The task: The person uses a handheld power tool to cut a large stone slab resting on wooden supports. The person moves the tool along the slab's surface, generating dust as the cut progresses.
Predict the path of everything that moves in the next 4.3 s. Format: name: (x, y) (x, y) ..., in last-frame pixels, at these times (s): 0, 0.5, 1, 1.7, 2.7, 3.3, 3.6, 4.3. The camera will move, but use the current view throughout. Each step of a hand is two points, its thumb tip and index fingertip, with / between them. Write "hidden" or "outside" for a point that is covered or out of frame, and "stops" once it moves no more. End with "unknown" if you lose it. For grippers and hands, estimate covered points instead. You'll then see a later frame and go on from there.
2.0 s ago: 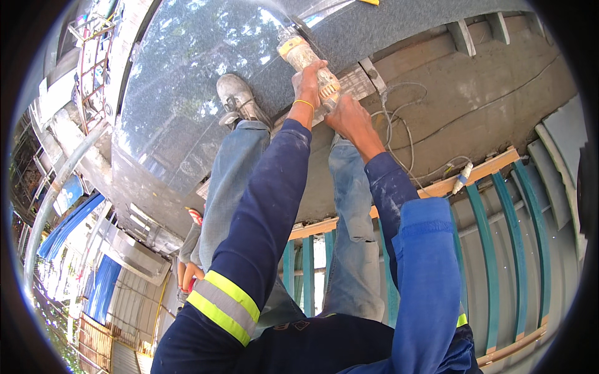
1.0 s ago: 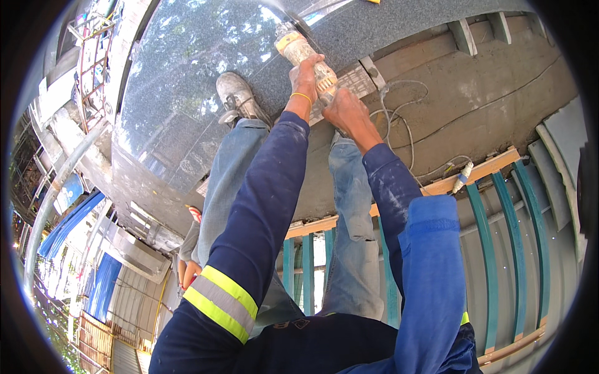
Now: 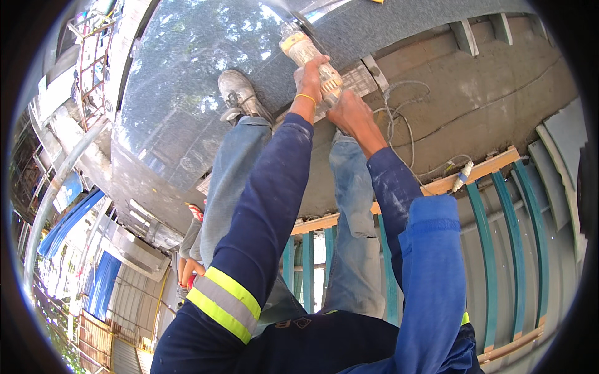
dusty yellow angle grinder: (307, 57) (308, 58) (307, 56) (310, 130) (231, 281) (209, 287) (201, 280) (228, 230)
left hand: (326, 58)/(323, 61) (325, 59)/(323, 61) (325, 57)/(322, 60) (324, 130)/(331, 126) (237, 289)/(246, 270) (202, 294)/(203, 283) (202, 292)/(203, 276) (264, 296)/(276, 296)
right hand: (337, 111)/(342, 106) (338, 110)/(343, 108) (337, 108)/(342, 105) (346, 221)/(376, 195) (307, 314)/(321, 303) (257, 303)/(253, 286) (253, 301)/(258, 289) (274, 271)/(282, 256)

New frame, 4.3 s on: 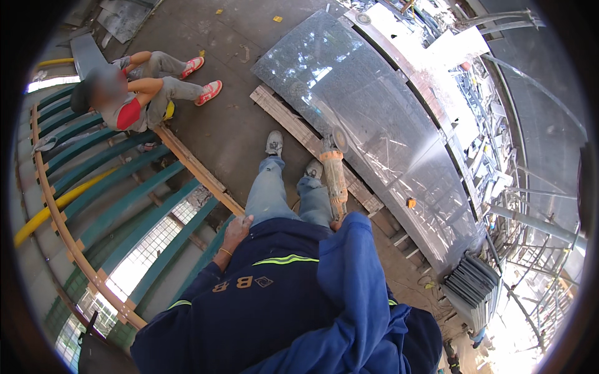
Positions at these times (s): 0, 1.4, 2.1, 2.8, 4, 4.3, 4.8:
dusty yellow angle grinder: (334, 175) (313, 94) (261, 67) (266, 67) stops
left hand: (251, 215)/(244, 223) (235, 209)/(235, 210) (263, 63)/(265, 64) (270, 64)/(269, 66) (270, 62)/(268, 64) stops
right hand: (338, 221)/(347, 219) (325, 132)/(336, 132) (283, 88)/(287, 81) (279, 88)/(284, 84) (281, 87)/(285, 83) stops

